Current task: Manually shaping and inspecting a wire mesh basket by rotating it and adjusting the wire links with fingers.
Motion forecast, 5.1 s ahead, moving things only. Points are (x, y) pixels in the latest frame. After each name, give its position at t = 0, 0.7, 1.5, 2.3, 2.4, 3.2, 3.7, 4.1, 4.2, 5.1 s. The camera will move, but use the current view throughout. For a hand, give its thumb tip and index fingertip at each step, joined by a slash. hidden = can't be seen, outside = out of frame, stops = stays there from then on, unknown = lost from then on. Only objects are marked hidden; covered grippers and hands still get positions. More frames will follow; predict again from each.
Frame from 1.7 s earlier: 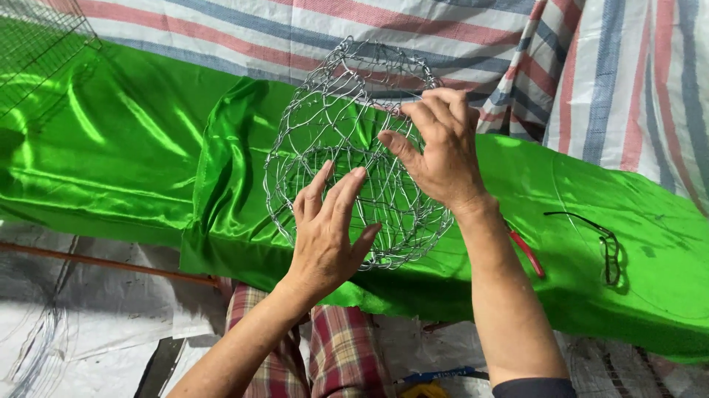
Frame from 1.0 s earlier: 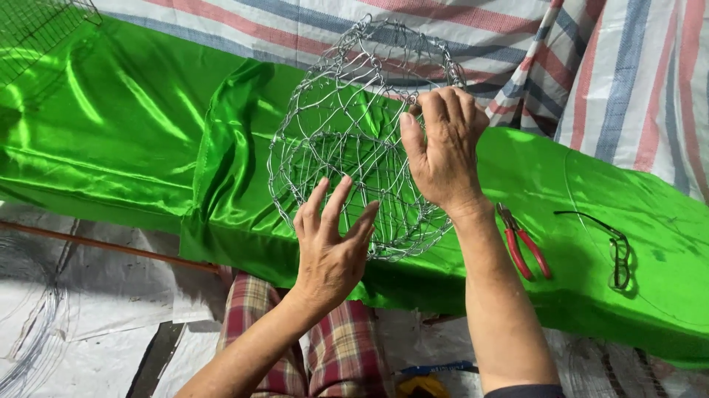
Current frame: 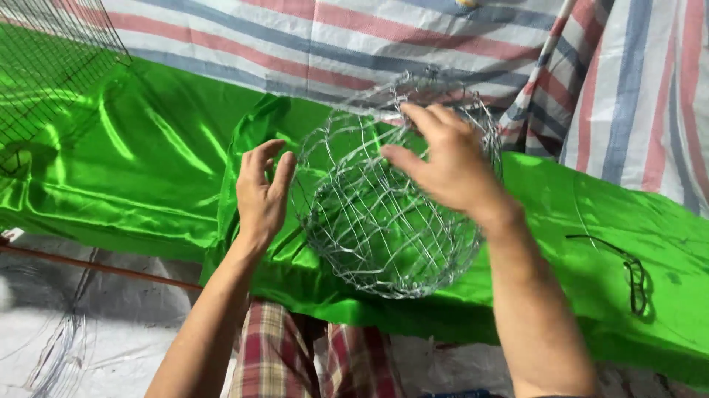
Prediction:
silver wire mesh basket: (397, 186) (401, 193) (398, 197) (438, 164) (470, 163) (404, 185) (406, 155) (410, 160) stops
green satin cloth: (360, 221) (360, 221) (360, 221) (338, 206) (334, 198) (342, 191) (343, 198) stops
left hand: (293, 153)/(282, 138) (451, 61)/(426, 79) (445, 78)/(405, 106) (265, 192)/(263, 188) (256, 180)/(255, 176) (222, 97)/(213, 91) (327, 263)/(314, 235) (340, 242)/(339, 229) (338, 238)/(338, 229) (319, 218)/(306, 203)
right hand: (383, 142)/(403, 107) (446, 81)/(445, 59) (427, 96)/(434, 95) (506, 62)/(506, 62) (540, 53)/(544, 56) (493, 111)/(494, 112) (478, 239)/(473, 238) (372, 272)/(380, 261) (371, 271)/(380, 263) (373, 273)/(384, 267)

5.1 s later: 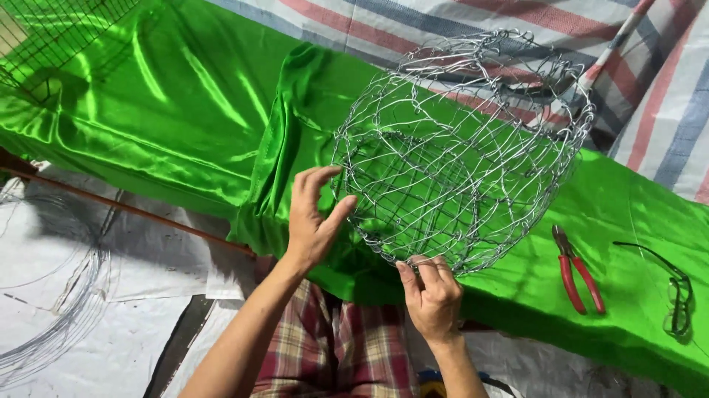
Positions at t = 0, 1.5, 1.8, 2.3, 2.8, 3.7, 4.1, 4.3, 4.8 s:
silver wire mesh basket: (460, 153) (441, 142) (433, 139) (442, 153) (445, 160) (426, 166) (411, 169) (411, 173) (416, 180)
left hand: (355, 202)/(342, 184) (410, 252)/(377, 245) (413, 253)/(380, 245) (368, 234)/(342, 210) (381, 227)/(365, 196) (309, 156)/(315, 129) (293, 154)/(303, 129) (312, 117)/(306, 99) (445, 54)/(432, 59)
right hand: (401, 264)/(413, 260) (424, 251)/(431, 264) (431, 252)/(436, 264) (491, 230)/(507, 223) (463, 228)/(472, 246) (574, 8)/(537, 12) (471, 54)/(458, 39) (469, 61)/(457, 45) (485, 52)/(473, 39)

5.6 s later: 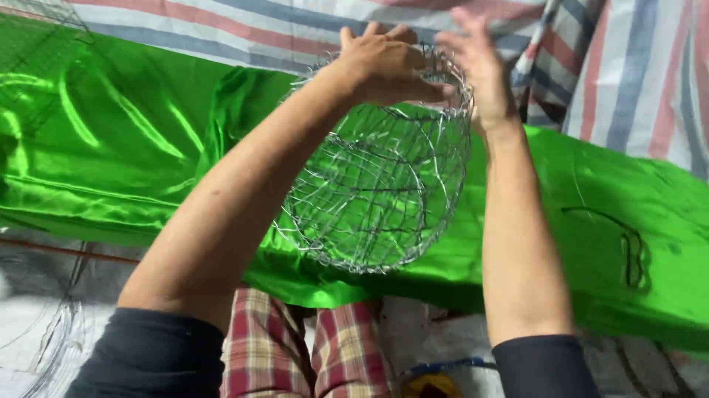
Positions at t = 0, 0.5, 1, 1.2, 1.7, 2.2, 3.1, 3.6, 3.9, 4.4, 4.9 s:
silver wire mesh basket: (374, 164) (363, 161) (361, 161) (360, 163) (353, 164) (357, 154) (370, 146) (373, 157) (372, 156) stops
left hand: (455, 95)/(431, 65) (474, 91)/(408, 67) (446, 89)/(423, 56) (452, 95)/(427, 48) (436, 86)/(385, 72) (449, 71)/(408, 54) (453, 166)/(458, 88) (285, 197)/(259, 166) (295, 202)/(267, 168) (319, 214)/(289, 195) (289, 196)/(286, 190)
right hand: (480, 38)/(455, 16) (423, 230)/(434, 216) (419, 218)/(428, 187) (430, 206)/(447, 176) (420, 198)/(435, 173) (453, 206)/(452, 191) (415, 245)/(444, 209) (429, 221)/(466, 187) (407, 222)/(450, 184) (375, 230)/(380, 218) (379, 231)/(379, 227)

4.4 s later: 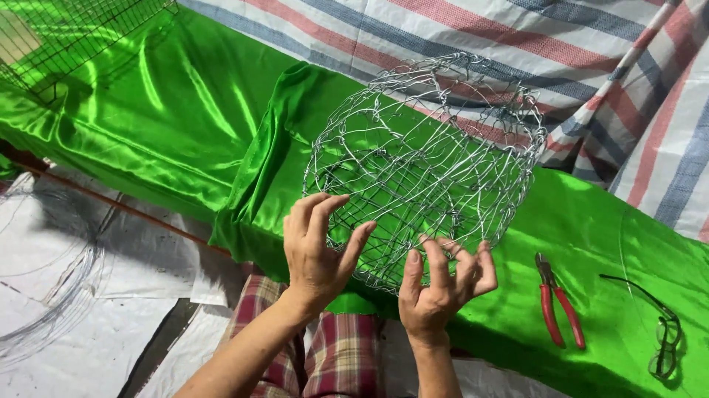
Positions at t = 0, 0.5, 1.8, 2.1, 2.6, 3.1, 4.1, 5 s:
silver wire mesh basket: (424, 171) (426, 171) (421, 177) (420, 180) (421, 180) (420, 183) (425, 187) (420, 178)
left hand: (365, 221)/(342, 196) (339, 197)/(335, 191) (356, 214)/(349, 180) (369, 227)/(346, 187) (370, 215)/(339, 174) (401, 243)/(352, 190) (325, 117)/(331, 99) (301, 141)/(305, 114)
right hand: (416, 250)/(424, 239) (419, 251)/(419, 248) (413, 251)/(417, 247) (411, 254)/(416, 248) (409, 255)/(416, 248) (407, 258)/(414, 247) (533, 218)/(541, 177) (495, 207)/(524, 179)

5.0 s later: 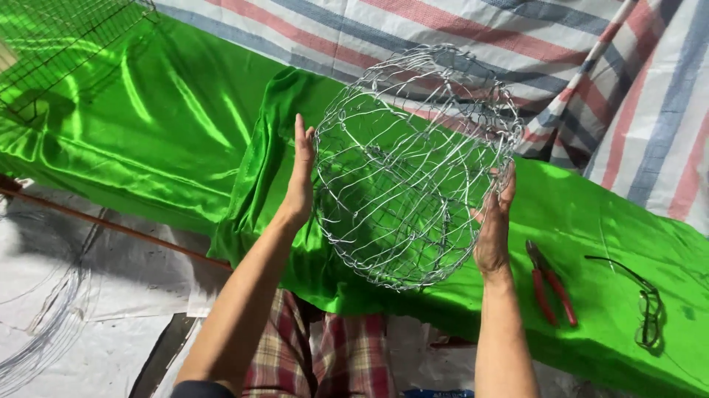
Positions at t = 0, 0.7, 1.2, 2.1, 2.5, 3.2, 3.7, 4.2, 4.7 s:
silver wire mesh basket: (415, 168) (412, 166) (408, 159) (407, 149) (415, 142) (417, 166) (407, 162) (396, 147) (408, 155)
left hand: (299, 140)/(297, 115) (305, 129)/(319, 122) (298, 184)/(284, 157) (403, 294)/(413, 257) (322, 208)/(306, 189) (272, 226)/(258, 220) (327, 250)/(316, 233) (369, 262)/(354, 244) (359, 248)/(339, 240)
right hand: (488, 190)/(511, 162) (508, 225)/(487, 196) (494, 239)/(493, 214) (444, 269)/(451, 251) (488, 208)/(484, 185) (517, 234)/(489, 254) (425, 278)/(412, 266) (482, 204)/(472, 191) (463, 237)/(466, 224)

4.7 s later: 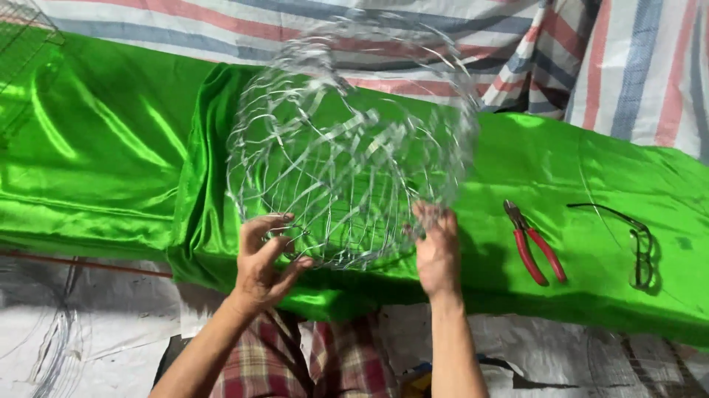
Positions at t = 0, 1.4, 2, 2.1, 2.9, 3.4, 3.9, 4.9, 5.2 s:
silver wire mesh basket: (350, 144) (362, 141) (351, 143) (350, 142) (346, 135) (349, 151) (347, 138) (329, 136) (345, 137)
left hand: (313, 254)/(292, 250) (339, 262)/(331, 253) (327, 257)/(318, 248) (327, 256)/(317, 246) (313, 242)/(313, 245) (278, 231)/(242, 201) (289, 207)/(224, 178) (234, 145)/(217, 112) (326, 288)/(328, 277)
right hand: (425, 219)/(428, 204) (350, 248)/(378, 243) (368, 253)/(373, 240) (361, 255)/(364, 241) (367, 258)/(361, 230) (349, 269)/(365, 236) (488, 178)/(467, 164) (376, 259)/(392, 225) (430, 250)/(441, 227)

